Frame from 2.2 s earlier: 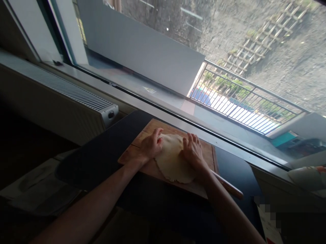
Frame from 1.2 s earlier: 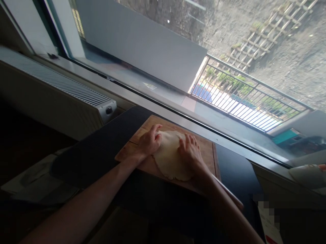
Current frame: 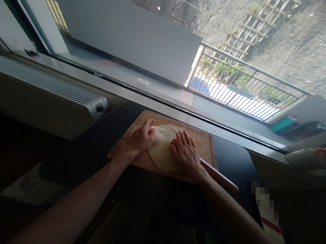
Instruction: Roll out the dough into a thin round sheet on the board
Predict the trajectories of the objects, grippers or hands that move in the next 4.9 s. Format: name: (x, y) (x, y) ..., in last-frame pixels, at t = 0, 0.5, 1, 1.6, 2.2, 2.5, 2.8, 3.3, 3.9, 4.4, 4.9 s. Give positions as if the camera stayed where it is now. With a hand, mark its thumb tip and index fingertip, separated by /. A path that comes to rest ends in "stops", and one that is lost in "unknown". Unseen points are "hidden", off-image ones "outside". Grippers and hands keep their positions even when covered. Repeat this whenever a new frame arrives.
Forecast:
round sheet of dough: (167, 148) (167, 148) (167, 149) (169, 148) (170, 149) (170, 149) (169, 147) (170, 148) (170, 147) (173, 148) (190, 152)
wooden rolling pin: (204, 165) (205, 159) (198, 152) (203, 152) (208, 153) (207, 149) (207, 150) (205, 142) (205, 141) (209, 143) (230, 153)
left hand: (154, 130)/(154, 122) (154, 129)/(154, 121) (153, 129)/(154, 122) (153, 130)/(154, 122) (152, 130)/(154, 122) (154, 129)/(154, 122) (154, 130)/(155, 122) (153, 129)/(154, 122) (154, 130)/(154, 122) (158, 134)/(160, 124) (179, 129)/(181, 122)
right hand: (173, 145)/(179, 132) (177, 141)/(181, 131) (174, 128)/(177, 131) (176, 122)/(178, 122) (191, 147)/(190, 145) (187, 127)/(186, 129) (185, 135)/(184, 131) (182, 121)/(183, 119) (183, 120)/(184, 119) (191, 121)/(191, 124) (214, 138)/(212, 146)

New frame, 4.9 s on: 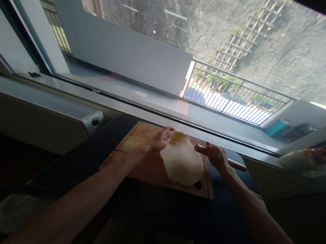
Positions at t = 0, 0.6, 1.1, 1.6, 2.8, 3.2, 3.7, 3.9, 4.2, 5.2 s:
round sheet of dough: (181, 160) (160, 151) (157, 150) (156, 150) (159, 149) (159, 151) (159, 151) (158, 151) stops
wooden rolling pin: (220, 158) (193, 161) (185, 161) (184, 162) (182, 163) (185, 150) (190, 151) (187, 149) (187, 159) (189, 165)
left hand: (170, 138)/(172, 131) (149, 145)/(148, 144) (144, 141)/(143, 130) (143, 141)/(145, 132) stops
right hand: (204, 144)/(203, 153) (173, 150)/(172, 147) (161, 148)/(163, 142) (161, 148)/(163, 141) (157, 158)/(161, 146) (165, 133)/(168, 130) (172, 132)/(173, 133) (159, 130)/(163, 126) (158, 145)/(161, 138) (160, 141)/(164, 133)

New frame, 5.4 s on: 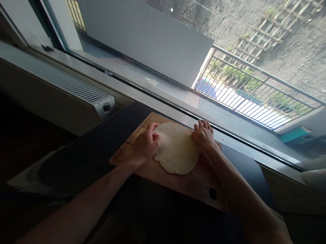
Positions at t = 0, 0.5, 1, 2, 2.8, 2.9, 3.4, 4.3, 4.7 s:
round sheet of dough: (176, 148) (195, 168) (182, 160) (181, 158) (181, 158) (180, 157) (179, 158) (181, 158) (182, 157)
wooden rolling pin: (218, 152) (233, 166) (225, 174) (224, 176) (222, 175) (219, 181) (218, 179) (218, 168) (218, 166)
left hand: (159, 133)/(158, 124) (190, 143)/(195, 131) (174, 143)/(167, 144) (170, 142)/(170, 130) (167, 142)/(171, 133) stops
right hand: (194, 128)/(198, 122) (222, 162)/(219, 154) (201, 139)/(198, 137) (193, 146)/(193, 143) (191, 141)/(194, 134) (183, 151)/(186, 140) (185, 147)/(188, 137) (193, 138)/(198, 132) (192, 135)/(197, 130)

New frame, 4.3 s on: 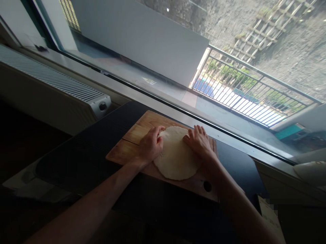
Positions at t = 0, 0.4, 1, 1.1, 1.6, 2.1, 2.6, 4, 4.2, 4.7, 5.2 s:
round sheet of dough: (176, 153) (176, 152) (176, 153) (176, 153) (176, 152) (176, 152) (175, 153) (173, 139) (171, 136) (172, 136) (173, 148)
wooden rolling pin: (211, 162) (212, 160) (211, 156) (211, 162) (209, 158) (209, 152) (208, 153) (227, 158) (222, 157) (224, 162) (209, 171)
left hand: (161, 137)/(164, 129) (162, 137)/(164, 129) (161, 137)/(164, 129) (161, 137)/(164, 129) (161, 137)/(164, 128) (161, 137)/(163, 128) (162, 133)/(158, 125) (182, 137)/(180, 132) (187, 159)/(186, 151) (188, 156)/(186, 155) (176, 151)/(182, 146)
right hand: (188, 134)/(192, 128) (186, 131)/(192, 126) (188, 130)/(193, 127) (184, 135)/(189, 130) (184, 132)/(187, 129) (191, 126)/(195, 124) (192, 129)/(193, 126) (221, 144)/(215, 148) (218, 144)/(213, 149) (220, 146)/(213, 150) (198, 151)/(196, 154)

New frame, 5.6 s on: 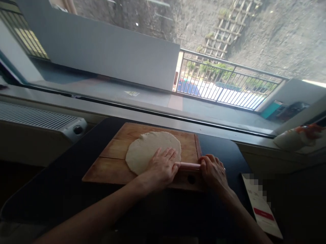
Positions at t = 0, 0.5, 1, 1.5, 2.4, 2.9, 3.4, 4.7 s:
wooden rolling pin: (188, 167) (189, 173) (187, 172) (174, 161) (172, 164) (172, 163) (171, 166) (173, 148)
left hand: (180, 157)/(179, 148) (175, 171)/(178, 157) (171, 172)/(172, 157) (163, 146)/(160, 139) (171, 153)/(168, 142) (173, 156)/(171, 145) (173, 159)/(173, 148) (174, 133)/(171, 131)
right hand: (204, 158)/(201, 158) (204, 177)/(203, 164) (201, 176)/(199, 162) (196, 156)/(196, 161) (192, 163)/(193, 153) (190, 165)/(192, 154) (190, 168)/(193, 153) (187, 138)/(187, 138)

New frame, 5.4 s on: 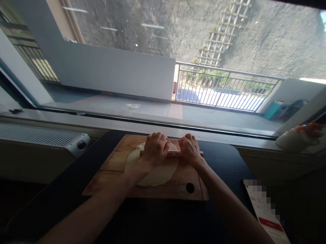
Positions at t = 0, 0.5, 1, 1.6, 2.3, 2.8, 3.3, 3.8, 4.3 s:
wooden rolling pin: (172, 154) hidden hidden (180, 173) (181, 164) (181, 165) (181, 176) (180, 175) (182, 165)
left hand: (169, 144)/(167, 142) (161, 171)/(158, 170) (141, 153)/(139, 151) (169, 159)/(169, 150) (171, 151)/(170, 146) (171, 160)/(169, 150) (170, 173)/(169, 158) (168, 173)/(166, 157) (171, 159)/(167, 147)

